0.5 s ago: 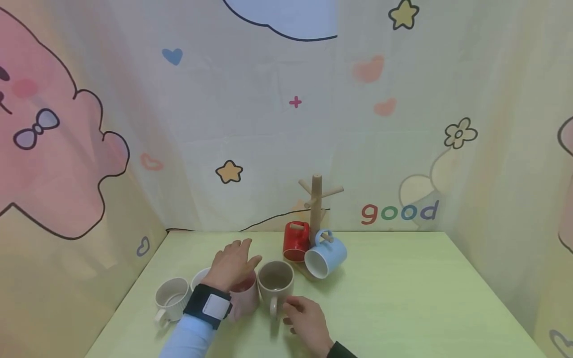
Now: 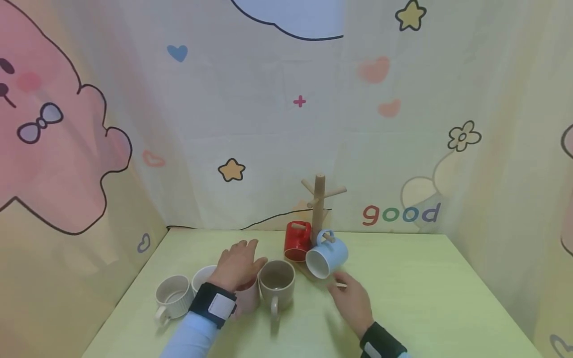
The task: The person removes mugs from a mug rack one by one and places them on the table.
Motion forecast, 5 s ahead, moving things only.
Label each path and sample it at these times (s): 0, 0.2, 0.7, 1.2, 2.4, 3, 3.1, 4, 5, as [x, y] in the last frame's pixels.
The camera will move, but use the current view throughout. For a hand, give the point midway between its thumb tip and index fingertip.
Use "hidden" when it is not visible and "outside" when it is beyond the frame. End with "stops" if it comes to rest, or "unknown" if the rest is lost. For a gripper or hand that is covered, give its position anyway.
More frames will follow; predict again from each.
light blue mug: [327, 257] [327, 257] [327, 257] [327, 257] [321, 259] [324, 264] [326, 265] [338, 270] [334, 266]
left hand: [267, 247] [269, 248] [271, 248] [271, 248] [272, 248] [275, 250] [276, 250] [284, 254] [307, 261]
right hand: [332, 272] [341, 267] [344, 262] [334, 257] [325, 257] [330, 262] [331, 263] [339, 267] [333, 259]

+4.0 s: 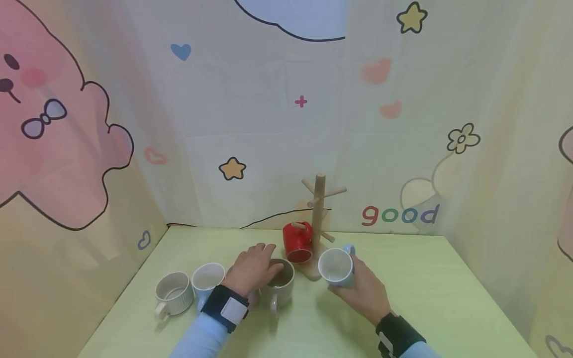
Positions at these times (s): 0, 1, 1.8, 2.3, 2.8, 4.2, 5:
light blue mug: [337, 268] [333, 265] [321, 296] [323, 305] [324, 309] [327, 284] [290, 250]
left hand: [284, 252] [306, 260] [315, 269] [317, 281] [314, 284] [310, 276] [280, 251]
right hand: [338, 266] [332, 258] [324, 284] [324, 293] [327, 294] [345, 266] [347, 289]

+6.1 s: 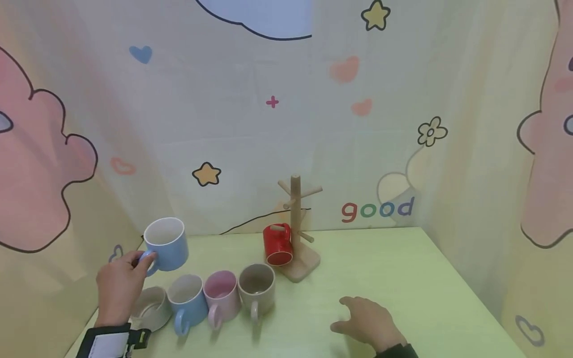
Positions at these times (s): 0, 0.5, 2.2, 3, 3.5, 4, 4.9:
light blue mug: [166, 245] [114, 271] [111, 308] stops
left hand: [166, 251] [116, 279] unknown
right hand: [336, 307] [339, 307] [335, 308] [334, 302] [329, 276] [315, 244] [317, 240]

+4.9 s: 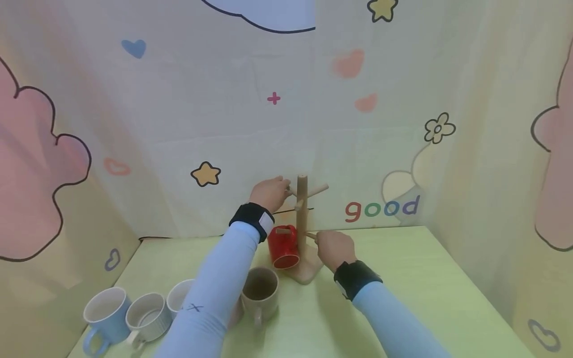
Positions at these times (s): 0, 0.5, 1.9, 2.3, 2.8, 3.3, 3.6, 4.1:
red mug: [284, 247] [287, 253] [302, 257] stops
left hand: [294, 191] [291, 196] [296, 201] [295, 202] [294, 203] [272, 244] [264, 249] [261, 253]
right hand: [321, 242] [325, 237] [329, 223] [330, 225] [329, 239] [315, 251] [310, 251] [308, 255]

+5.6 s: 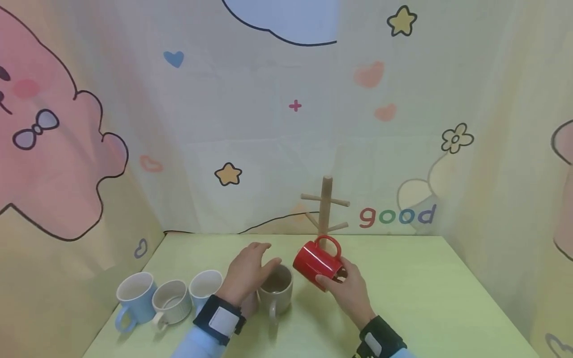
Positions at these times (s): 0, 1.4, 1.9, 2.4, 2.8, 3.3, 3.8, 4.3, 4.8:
red mug: [317, 265] [303, 257] [297, 262] [304, 271] [307, 273] [310, 270] [321, 265] [324, 277] [320, 286]
left hand: [280, 248] [302, 246] [298, 249] [305, 257] [308, 260] [310, 256] [301, 248] [294, 246] [292, 247]
right hand: [327, 260] [314, 257] [322, 255] [322, 271] [324, 277] [325, 274] [332, 271] [333, 285] [325, 292]

